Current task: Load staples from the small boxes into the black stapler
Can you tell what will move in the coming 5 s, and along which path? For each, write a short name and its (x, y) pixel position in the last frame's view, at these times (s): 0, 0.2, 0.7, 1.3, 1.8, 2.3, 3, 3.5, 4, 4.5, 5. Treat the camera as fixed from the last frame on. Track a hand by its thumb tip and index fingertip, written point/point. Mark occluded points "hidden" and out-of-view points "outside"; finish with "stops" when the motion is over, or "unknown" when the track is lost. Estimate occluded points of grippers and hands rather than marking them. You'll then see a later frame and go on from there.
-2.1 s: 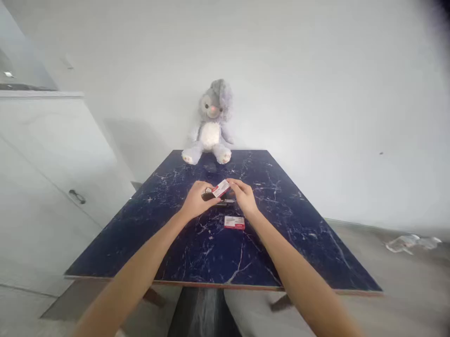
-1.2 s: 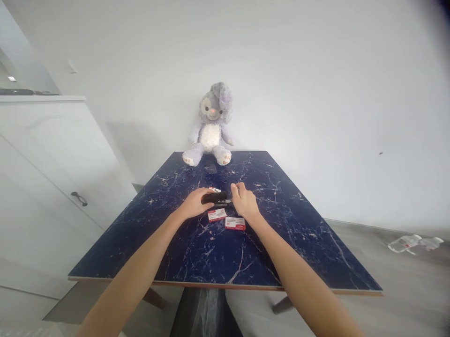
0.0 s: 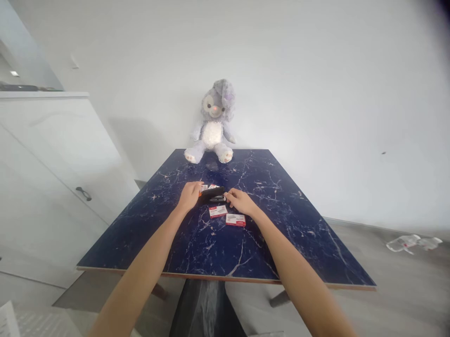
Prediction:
black stapler with orange tip: (212, 195) (213, 196) (213, 194) (222, 202) (224, 202) (230, 203) stops
red and white staple box: (218, 212) (218, 212) (218, 212) (218, 212) (218, 212) (218, 212) (235, 221) (237, 205) (231, 192) (224, 201) (223, 198)
red and white staple box: (236, 220) (236, 223) (240, 194) (243, 199) (241, 206) (249, 200) (238, 212) (241, 200) (237, 192) (229, 203) (227, 200)
red and white staple box: (204, 188) (204, 188) (204, 188) (207, 192) (214, 207) (219, 208) stops
small white box with black print: (213, 186) (213, 186) (213, 186) (213, 186) (213, 186) (213, 186) (221, 192) stops
left hand: (199, 184)/(205, 185) (202, 187)/(206, 188) (210, 200)/(212, 192) (208, 199)/(209, 189) (211, 217)/(216, 203) (216, 218)/(219, 204) (215, 199)/(218, 189) (217, 198)/(219, 194) (217, 193)/(220, 191) (224, 201)/(220, 198) (226, 200)/(221, 196)
right hand: (226, 194)/(228, 201) (224, 213)/(227, 210) (239, 191)/(236, 186) (244, 202)/(238, 194) (240, 209)/(239, 200) (247, 209)/(248, 200) (239, 228)/(235, 212) (239, 208)/(240, 198) (234, 199)/(237, 188) (225, 207)/(224, 196) (225, 206)/(223, 195)

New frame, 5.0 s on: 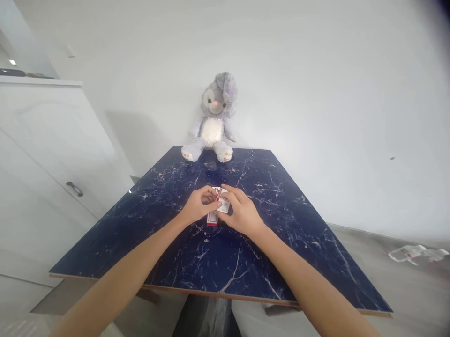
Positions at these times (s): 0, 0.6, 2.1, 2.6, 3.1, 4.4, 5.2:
red and white staple box: (219, 200) (222, 197) (225, 200) (222, 194) (220, 205) (212, 212) (214, 214)
red and white staple box: (224, 203) (226, 197) (227, 189) (239, 185) (224, 202) (212, 204) (214, 207)
left hand: (222, 203)/(217, 198) (224, 203)/(214, 207) (221, 195)/(211, 198) (221, 197)/(210, 200) (223, 199)/(217, 200) (208, 223)/(218, 199) (216, 225)/(224, 198)
right hand: (221, 209)/(219, 197) (225, 204)/(223, 195) (227, 202)/(233, 181) (238, 192)/(244, 174) (222, 214)/(222, 186) (235, 199)/(232, 193) (234, 201)/(230, 196)

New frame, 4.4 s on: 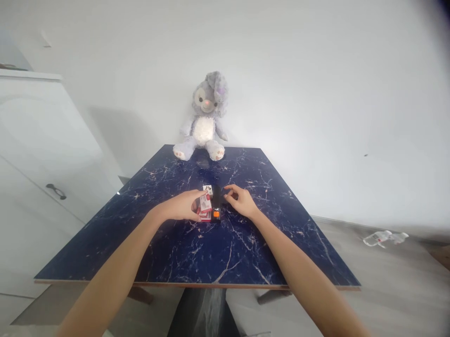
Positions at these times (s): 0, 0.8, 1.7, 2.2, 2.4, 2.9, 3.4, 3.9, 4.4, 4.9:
black stapler with orange tip: (216, 203) (218, 203) (217, 204) (217, 204) (217, 204) (217, 204) (244, 185) (273, 174) (269, 182) (269, 182)
red and white staple box: (205, 209) (206, 212) (242, 195) (260, 186) stops
red and white staple box: (205, 201) (207, 205) (208, 206) (207, 206) (207, 206) (207, 206) (234, 189) (260, 179) stops
small white box with black print: (207, 189) (207, 189) (207, 189) (208, 191) (209, 193) (210, 193) (234, 179) (259, 173) stops
left hand: (202, 220)/(211, 197) (209, 221)/(217, 195) (211, 218)/(214, 187) (205, 191)/(211, 190) (205, 192)/(212, 188) (206, 223)/(213, 187) (237, 204)/(237, 178) (258, 190)/(254, 169) (218, 182)/(220, 180) (218, 182)/(219, 183)
right hand: (227, 196)/(224, 191) (227, 198)/(222, 193) (226, 199)/(221, 194) (226, 199)/(221, 195) (226, 200)/(221, 196) (222, 200)/(230, 209) (244, 182)/(244, 187) (269, 177)/(274, 172) (225, 185)/(223, 180) (225, 187)/(223, 186)

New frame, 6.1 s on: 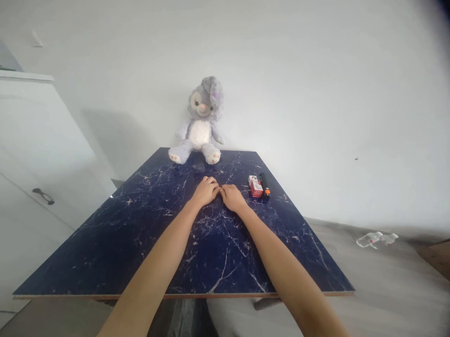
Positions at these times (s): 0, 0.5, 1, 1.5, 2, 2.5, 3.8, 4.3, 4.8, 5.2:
black stapler with orange tip: (264, 186) (264, 186) (264, 186) (264, 186) (264, 186) (264, 186) (264, 186) (241, 185) (174, 178) (171, 186)
red and white staple box: (256, 190) (256, 190) (256, 190) (256, 190) (256, 190) (256, 190) (256, 190) (233, 192) (162, 198) hidden
red and white staple box: (255, 184) (255, 184) (255, 184) (255, 184) (255, 184) (255, 184) (255, 184) (233, 186) (164, 191) (163, 190)
red and white staple box: (257, 195) (257, 195) (257, 195) (257, 195) (257, 195) (257, 195) (257, 195) (234, 196) (162, 202) (160, 201)
small white box with black print: (252, 178) (252, 178) (252, 178) (252, 178) (252, 178) (252, 178) (252, 178) (229, 180) (168, 182) (166, 182)
left hand: (219, 188)/(219, 190) (212, 187)/(206, 196) (193, 185)/(186, 194) (191, 185)/(183, 193) (180, 181)/(184, 190) (176, 181)/(178, 173) (161, 179)/(170, 178) (166, 187)/(172, 187) (143, 188)/(149, 185) (163, 188)/(163, 180)
right hand: (221, 189)/(220, 194) (252, 172)/(252, 184) (284, 186)/(281, 180) (278, 187)/(274, 187) (282, 182)/(271, 184) (287, 184)/(288, 180) (278, 182)/(273, 178) (238, 176)/(237, 172) (171, 182)/(180, 172) (181, 173)/(178, 175)

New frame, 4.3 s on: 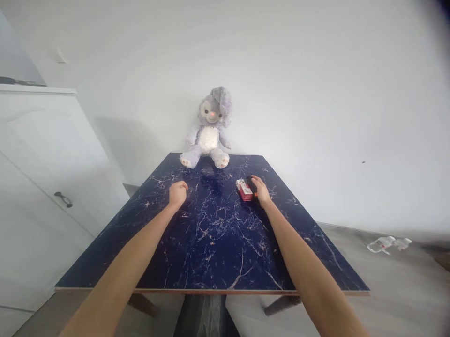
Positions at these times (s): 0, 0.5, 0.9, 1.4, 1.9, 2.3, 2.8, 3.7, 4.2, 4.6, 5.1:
black stapler with orange tip: (253, 188) (189, 181) (187, 189) (191, 187) (195, 191) (195, 192) (187, 193) (193, 195) stops
red and white staple box: (245, 195) (178, 200) hidden hidden hidden hidden (174, 195) stops
red and white staple box: (245, 189) (179, 194) (178, 192) (177, 189) (177, 190) (175, 191) (177, 188) (173, 182) (179, 183) (184, 184) (189, 188)
red and white staple box: (246, 198) (178, 204) (177, 202) hidden hidden hidden (173, 202) stops
small white box with black print: (240, 183) (182, 185) (181, 185) (181, 185) (183, 184) (182, 185) (182, 185) (183, 186) hidden hidden hidden
left hand: (182, 190)/(187, 190) (160, 191)/(165, 187) (180, 190)/(178, 183) (183, 193)/(179, 180) (181, 193)/(180, 183) (183, 198)/(178, 182) (174, 191)/(174, 186) (169, 186)/(169, 180) (174, 187)/(175, 180) (176, 188)/(180, 181) (184, 190)/(185, 185)
right hand: (249, 179)/(248, 176) (186, 184)/(193, 176) (196, 176)/(192, 179) (199, 174)/(195, 177) (208, 172)/(199, 177) (213, 173)/(204, 177) (201, 184)/(200, 187) (215, 181)/(213, 177) (193, 186)/(191, 183) (197, 182)/(193, 180) (199, 180)/(198, 176)

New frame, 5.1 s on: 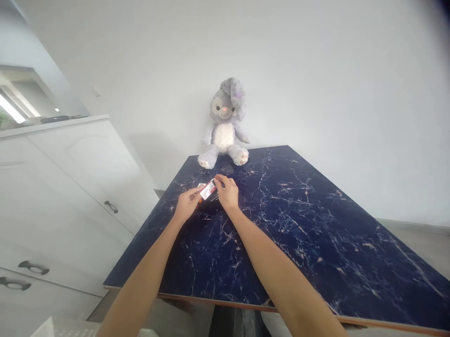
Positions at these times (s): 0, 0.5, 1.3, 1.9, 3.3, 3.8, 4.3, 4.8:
red and white staple box: (208, 190) (211, 190) (209, 189) (205, 184) (199, 182) (203, 183) (204, 184) (206, 186)
left hand: (202, 193)/(204, 187) (205, 195)/(207, 188) (203, 191)/(204, 187) (198, 187)/(198, 184) (194, 186)/(193, 183) (197, 186)/(196, 184) stops
right hand: (217, 180)/(215, 177) (221, 178)/(220, 180) (217, 179)/(217, 181) (216, 181)/(215, 182) (211, 189)/(208, 177) (213, 189)/(210, 178) (215, 186)/(212, 179) (219, 181)/(216, 182)

